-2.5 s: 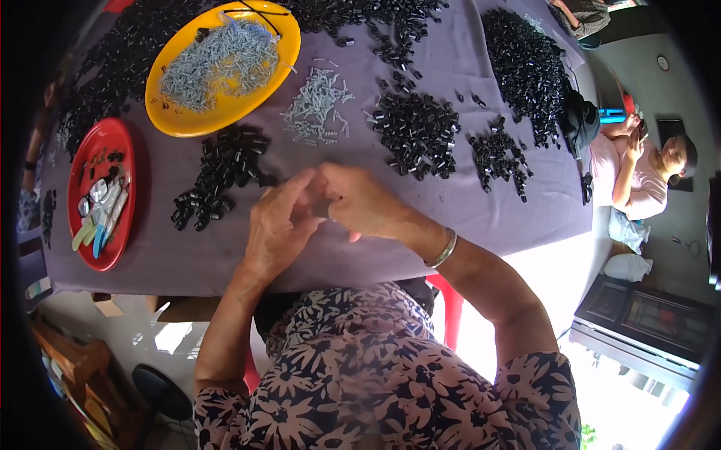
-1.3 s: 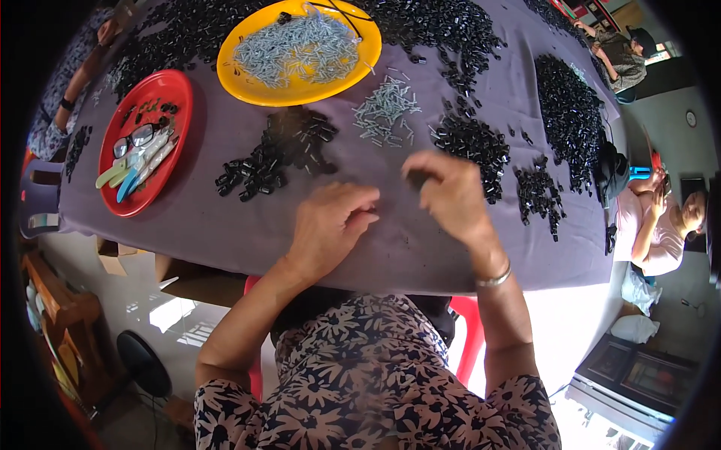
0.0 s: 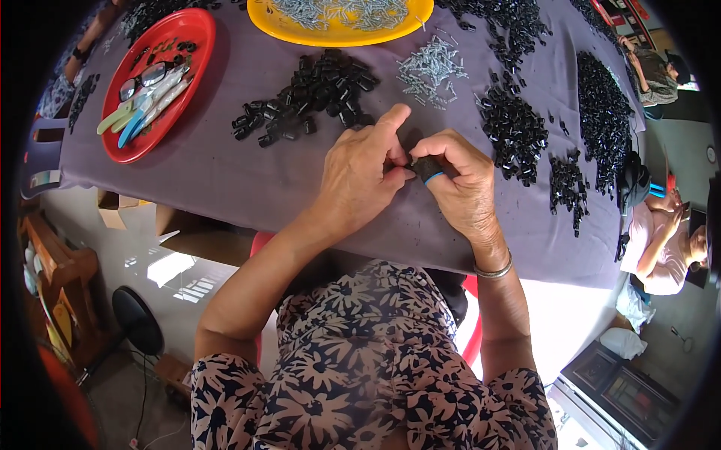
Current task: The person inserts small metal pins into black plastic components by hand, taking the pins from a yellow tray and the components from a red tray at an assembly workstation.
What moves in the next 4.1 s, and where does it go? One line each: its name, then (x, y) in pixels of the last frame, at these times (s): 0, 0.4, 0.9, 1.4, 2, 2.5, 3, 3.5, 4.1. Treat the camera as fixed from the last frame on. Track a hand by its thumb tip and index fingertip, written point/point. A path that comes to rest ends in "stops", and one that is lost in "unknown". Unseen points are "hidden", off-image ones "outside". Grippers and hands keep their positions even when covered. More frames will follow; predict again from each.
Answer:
small black plastic component: hidden hidden hidden hidden hidden (442, 171) (418, 171) (413, 170) hidden
left hand: (400, 172)/(408, 109) (395, 168)/(407, 109) (385, 164)/(395, 113) (400, 170)/(407, 160) (399, 176)/(405, 166) (407, 177)/(409, 166) (408, 176)/(403, 165) (405, 177)/(412, 153) (396, 177)/(411, 123)
right hand: (423, 166)/(416, 151) (417, 177)/(404, 157) (424, 172)/(416, 147) (511, 167)/(505, 149) (508, 162)/(501, 146) (467, 178)/(451, 161) (448, 177)/(425, 161) (441, 171)/(416, 160) (403, 168)/(409, 164)

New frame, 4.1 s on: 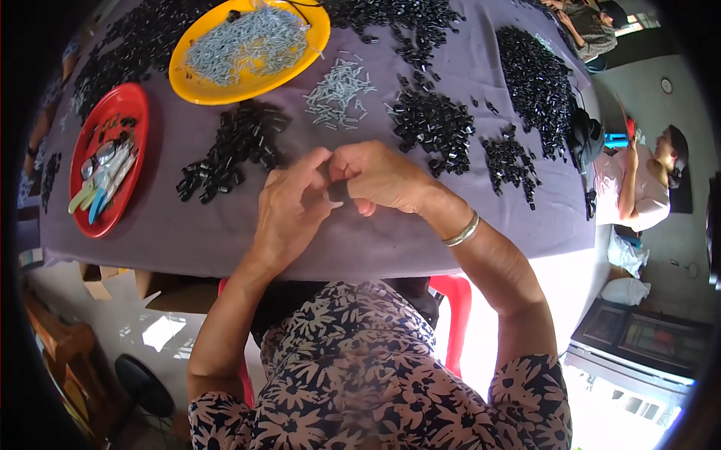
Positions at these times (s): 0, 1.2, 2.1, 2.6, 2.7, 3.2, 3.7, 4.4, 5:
black plastic component assembly with pin: (327, 193) (280, 159) (284, 161) hidden hidden hidden hidden hidden hidden
left hand: (329, 202)/(327, 150) (278, 167)/(277, 147) (287, 168)/(282, 153) (303, 167)/(291, 152) (303, 167)/(293, 153) (339, 211)/(332, 164) (335, 202)/(333, 168) (329, 193)/(329, 181) (331, 191)/(327, 182)
right hand: (329, 194)/(336, 188) (425, 155)/(414, 130) (466, 157)/(463, 146) (403, 181)/(387, 167) (397, 180)/(386, 171) (355, 200)/(333, 187) (371, 179)/(352, 163) (390, 120)/(373, 115) (349, 175)/(341, 172)

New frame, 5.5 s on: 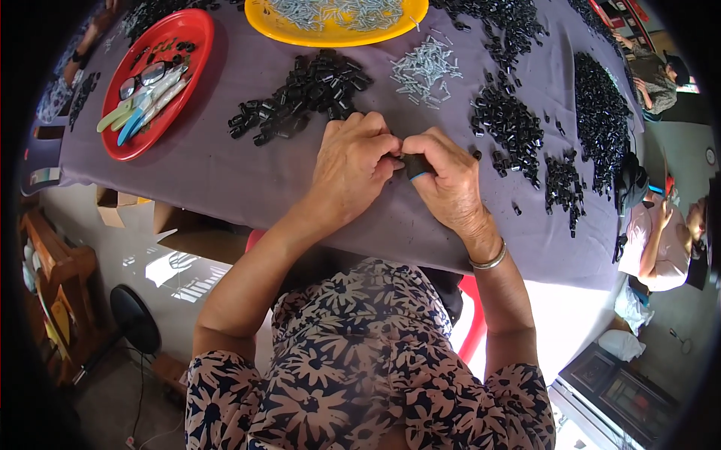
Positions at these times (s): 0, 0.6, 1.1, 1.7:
right hand: (411, 158)/(406, 147) (450, 141)/(446, 130) (492, 141)/(483, 123) (433, 160)/(419, 144)

